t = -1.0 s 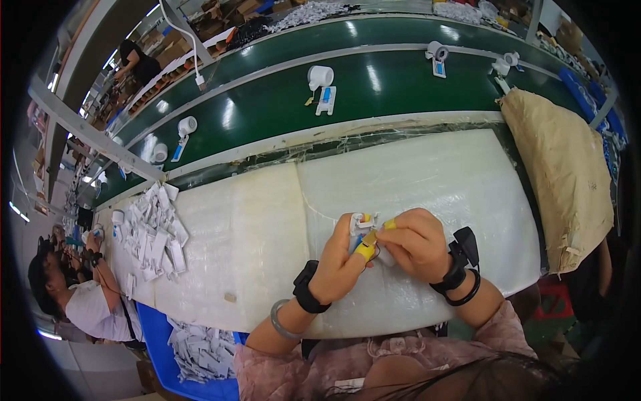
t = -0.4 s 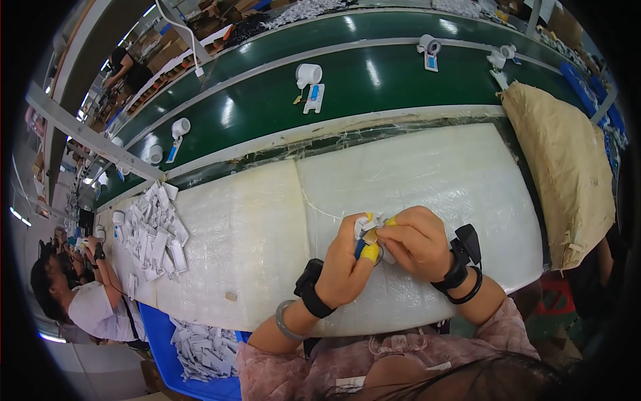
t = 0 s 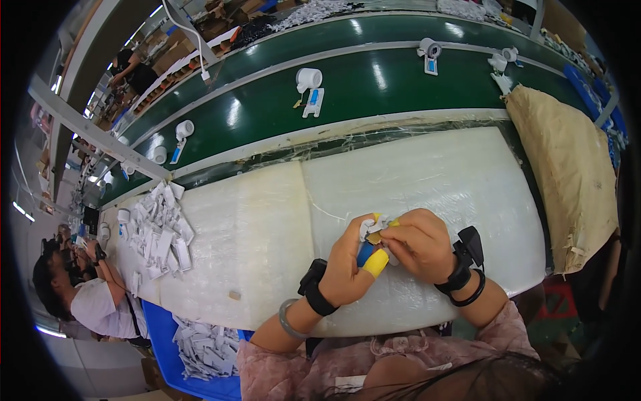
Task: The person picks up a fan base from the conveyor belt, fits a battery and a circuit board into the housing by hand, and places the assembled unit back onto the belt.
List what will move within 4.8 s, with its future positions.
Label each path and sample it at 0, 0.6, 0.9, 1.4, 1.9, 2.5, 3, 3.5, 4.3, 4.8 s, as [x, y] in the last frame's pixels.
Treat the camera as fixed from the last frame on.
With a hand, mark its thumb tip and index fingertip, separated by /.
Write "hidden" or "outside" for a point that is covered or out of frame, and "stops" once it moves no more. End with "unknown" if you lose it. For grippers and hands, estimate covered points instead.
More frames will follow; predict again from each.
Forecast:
white fan housing with blue battery: [372, 238] [375, 233] [377, 232] [381, 229] [378, 228] [383, 226] [382, 227] [380, 228] [306, 85] [306, 85]
white fan housing with blue battery: [311, 90] [311, 90] [311, 90] [311, 90] [311, 90] [311, 90] [311, 90] [311, 90] [311, 90] [306, 113]
left hand: [377, 250]/[376, 217] [380, 246]/[376, 218] [379, 245]/[377, 218] [376, 244]/[378, 220] [380, 245]/[382, 220] [382, 244]/[381, 218] [382, 245]/[383, 221] [367, 220]/[375, 201] [246, 130]/[242, 127] [286, 153]/[295, 142]
right hand: [390, 241]/[389, 233] [393, 238]/[390, 230] [392, 240]/[389, 231] [390, 240]/[387, 232] [392, 241]/[386, 231] [393, 241]/[388, 233] [392, 244]/[387, 234] [393, 233]/[391, 221] [392, 227]/[388, 218] [392, 229]/[387, 218]

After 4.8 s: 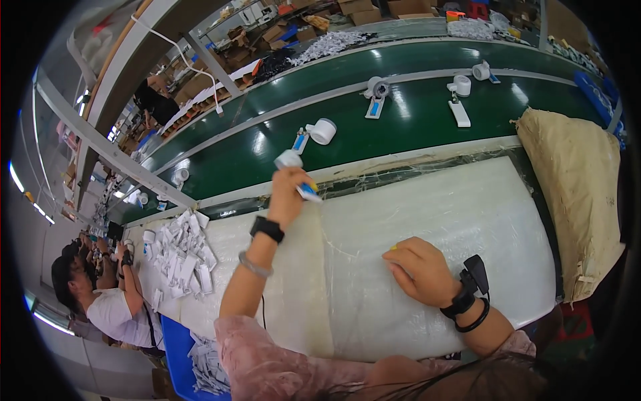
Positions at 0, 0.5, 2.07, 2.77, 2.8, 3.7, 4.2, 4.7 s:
white fan housing with blue battery: [298, 175] [373, 293] [344, 276] [351, 281] [352, 281] [355, 280] [355, 282] [316, 157]
left hand: [301, 192]/[309, 182] [377, 285]/[389, 279] [358, 264]/[370, 254] [369, 287]/[379, 264] [370, 288]/[380, 265] [380, 286]/[383, 263] [375, 279]/[384, 267] [292, 146]/[303, 152]
right hand: [396, 268]/[390, 258] [397, 265]/[391, 251] [397, 266]/[398, 259] [391, 279]/[390, 273] [391, 279]/[390, 274] [390, 280]/[390, 277] [390, 282]/[389, 274] [392, 274]/[388, 267]

